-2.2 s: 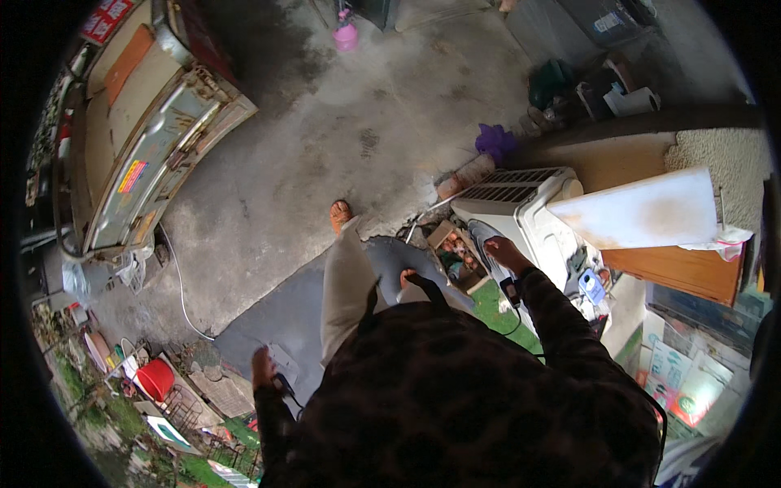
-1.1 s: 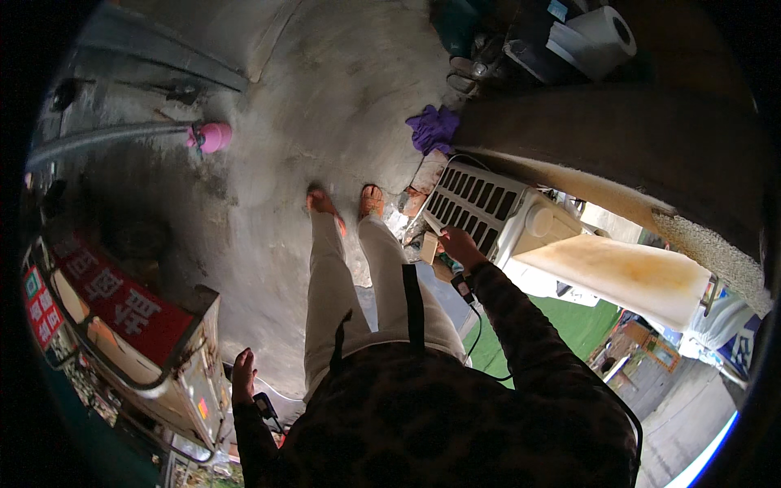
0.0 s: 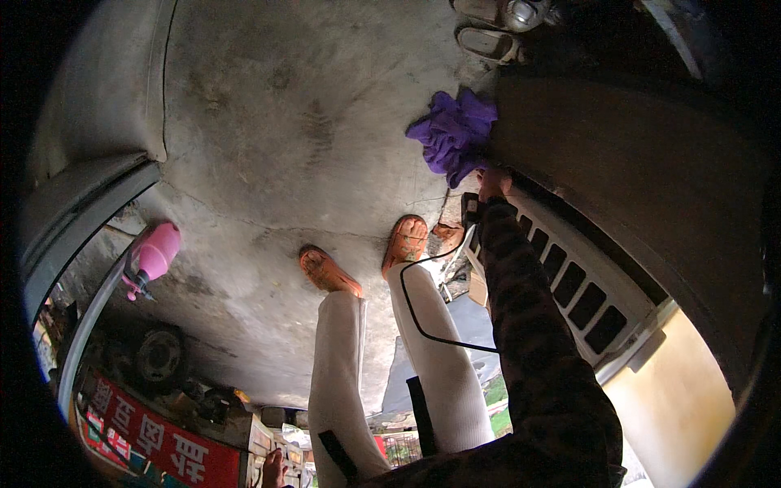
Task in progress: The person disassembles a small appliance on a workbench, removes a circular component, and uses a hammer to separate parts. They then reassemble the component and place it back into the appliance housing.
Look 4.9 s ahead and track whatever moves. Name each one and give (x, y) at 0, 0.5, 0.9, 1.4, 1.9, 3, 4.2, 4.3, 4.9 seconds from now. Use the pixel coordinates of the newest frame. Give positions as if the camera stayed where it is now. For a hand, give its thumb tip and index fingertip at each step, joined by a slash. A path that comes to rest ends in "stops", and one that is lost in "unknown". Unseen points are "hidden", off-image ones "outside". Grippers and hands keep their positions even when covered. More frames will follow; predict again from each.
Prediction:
metal hammer: hidden hidden hidden hidden hidden hidden outside outside (497, 453)
left hand: (278, 446)/(281, 448) (271, 439)/(275, 441) (270, 442)/(273, 444) (265, 449)/(266, 448) (269, 444)/(272, 441) (271, 435)/(274, 431) outside outside (539, 469)/(543, 447)
right hand: (483, 163)/(488, 163) (490, 153)/(498, 155) (488, 160)/(496, 160) (495, 161)/(494, 164) (494, 159)/(498, 160) (491, 174)/(490, 175) outside outside (473, 468)/(469, 464)

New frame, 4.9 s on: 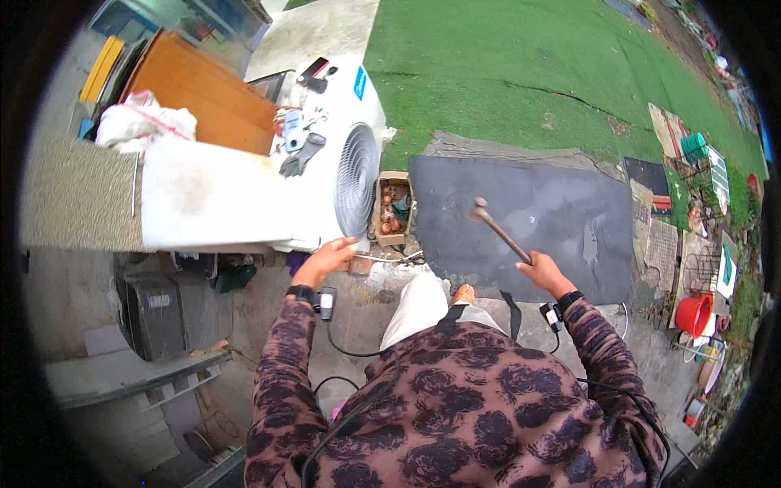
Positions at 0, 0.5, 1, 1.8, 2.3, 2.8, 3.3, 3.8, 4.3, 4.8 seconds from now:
metal hammer: (500, 232) (551, 183) (581, 152) (505, 17) outside outside outside outside outside outside
left hand: (354, 250)/(356, 242) (310, 157)/(312, 165) (367, 27)/(368, 34) (341, 42)/(343, 52) (325, 14)/(327, 22) (298, 8)/(299, 11) outside outside outside outside
right hand: (517, 267)/(528, 265) (577, 289)/(581, 288) (589, 163)/(590, 167) (513, 16)/(521, 20) outside outside outside outside outside outside

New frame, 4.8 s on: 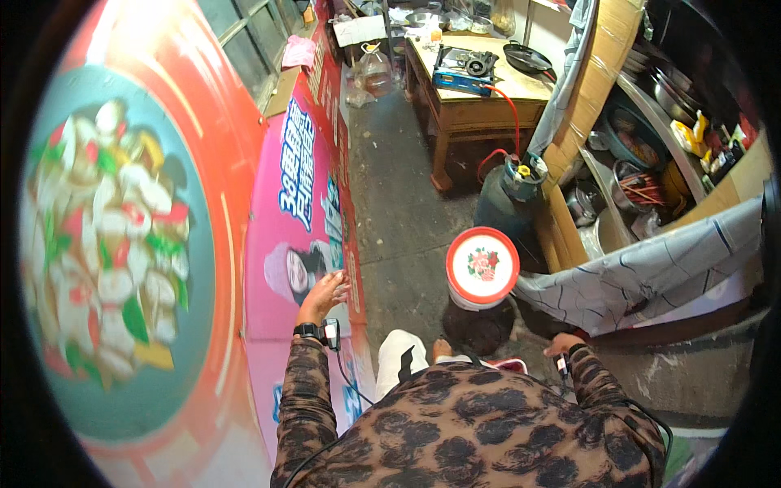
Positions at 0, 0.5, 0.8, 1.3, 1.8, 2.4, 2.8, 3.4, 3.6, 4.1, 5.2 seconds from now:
metal hammer: (535, 300) (492, 208) (491, 185) (522, 95) (495, 99) (489, 88) (474, 66) (472, 65) (469, 71) (467, 73) (480, 55)
round cast-iron stove burner with twin tubes: (480, 66) (480, 66) (480, 66) (480, 66) (478, 66) (474, 49) (466, 40) (471, 37) (470, 39) (467, 45) (476, 40)
small round burner center cap: hidden hidden hidden (474, 61) (480, 78) (473, 56) (464, 42) hidden hidden hidden (477, 45)
left hand: (341, 274)/(344, 273) (345, 123)/(352, 132) (379, 80)/(384, 87) (440, 54)/(443, 58) (476, 77)/(474, 80) (466, 58)/(473, 63) (456, 48)/(463, 52) (462, 52)/(469, 50) (462, 56)/(468, 54) (462, 61)/(466, 59) (470, 46)/(473, 52)
right hand: (547, 355)/(556, 351) (499, 233)/(505, 235) (495, 206)/(501, 211) (507, 113)/(511, 116) (478, 101)/(479, 107) (469, 90)/(467, 93) (457, 68)/(456, 71) (457, 65)/(453, 70) (455, 71)/(451, 75) (450, 74)/(448, 76) (463, 55)/(460, 57)

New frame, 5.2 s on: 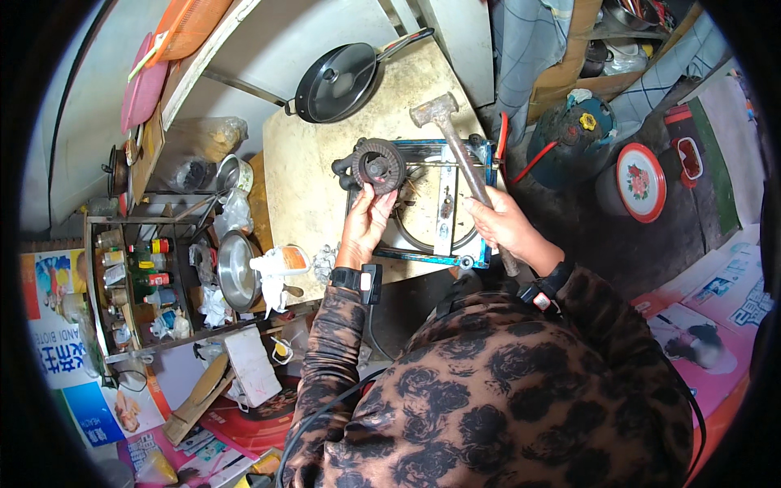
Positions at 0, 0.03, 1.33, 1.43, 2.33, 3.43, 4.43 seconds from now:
metal hammer: (463, 159) (459, 161) (449, 170) (472, 144) (471, 142) (396, 134) (413, 152)
round cast-iron stove burner with twin tubes: (376, 167) (377, 166) (380, 165) (375, 166) (382, 170) (376, 176) (395, 191)
left hand: (366, 185)/(377, 180) (366, 185)/(377, 180) (368, 182)/(378, 180) (363, 185)/(373, 183) (368, 193)/(377, 185) (355, 204)/(369, 195) (381, 218)/(384, 205)
right hand: (466, 201)/(468, 208) (463, 205)/(465, 212) (458, 205)/(463, 206) (473, 192)/(474, 197) (467, 193)/(471, 194) (400, 190)/(401, 169) (415, 212)/(422, 187)

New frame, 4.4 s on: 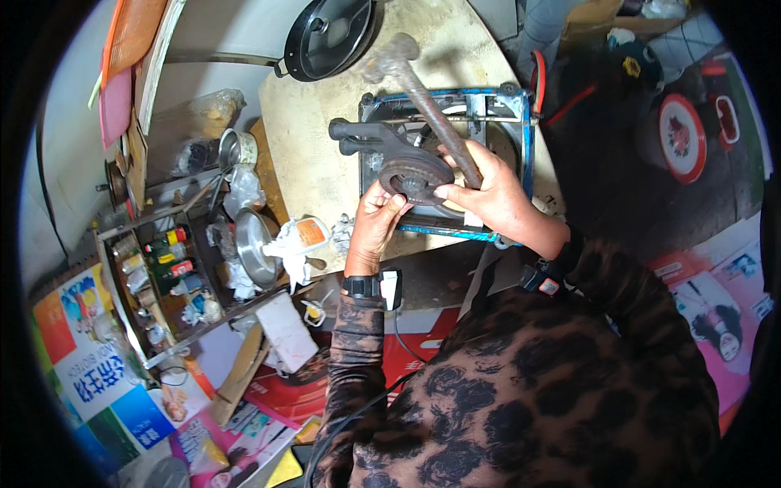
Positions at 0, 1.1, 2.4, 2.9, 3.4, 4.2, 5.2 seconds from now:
metal hammer: (432, 115) (505, 72) (500, 116) (473, 121) (498, 99) (488, 124) (460, 114)
round cast-iron stove burner with twin tubes: (412, 171) (465, 112) (406, 105) (398, 98) (388, 101) (388, 95) (391, 102)
left hand: (399, 194)/(402, 175) (486, 135)/(465, 143) (354, 126)/(359, 113) (352, 123)/(354, 113) (348, 126)/(350, 119) stops
right hand: (440, 192)/(446, 158) (530, 117)/(526, 109) (521, 152)/(510, 148) (492, 162)/(483, 149) (507, 155)/(502, 144) (486, 175)/(478, 162) (478, 154)/(467, 138)

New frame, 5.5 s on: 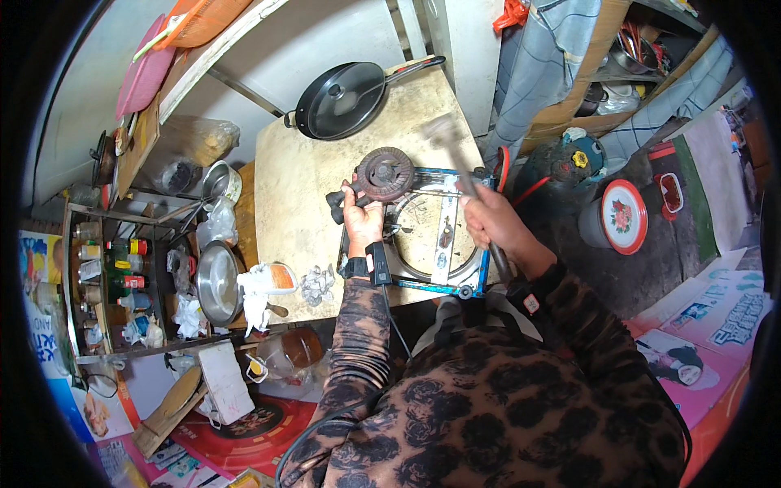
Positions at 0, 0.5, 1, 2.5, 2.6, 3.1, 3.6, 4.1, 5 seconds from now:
metal hammer: (463, 168) (458, 162) (475, 169) (445, 124) (437, 125) (428, 134) stops
round cast-iron stove burner with twin tubes: (383, 174) (388, 178) (400, 169) (390, 189) (391, 192) (395, 186) (397, 183) (411, 192) (404, 197)
small round burner center cap: hidden hidden hidden (398, 187) (398, 189) (406, 183) (395, 185) (430, 175) (477, 204)
left hand: (342, 186)/(345, 180) (343, 185)/(349, 177) (349, 180)/(354, 175) (340, 193)/(347, 181) (341, 195)/(347, 184) (345, 187)/(351, 179) (348, 181)/(356, 172) (359, 181)/(362, 170) (353, 184)/(357, 174)
right hand: (466, 199)/(460, 198) (474, 198)/(469, 196) (476, 205)/(469, 186) (462, 139)/(460, 124) (452, 137)/(450, 125) (443, 142)/(437, 134) (410, 190)/(401, 173) (440, 189)/(437, 169) (488, 215)/(473, 189)

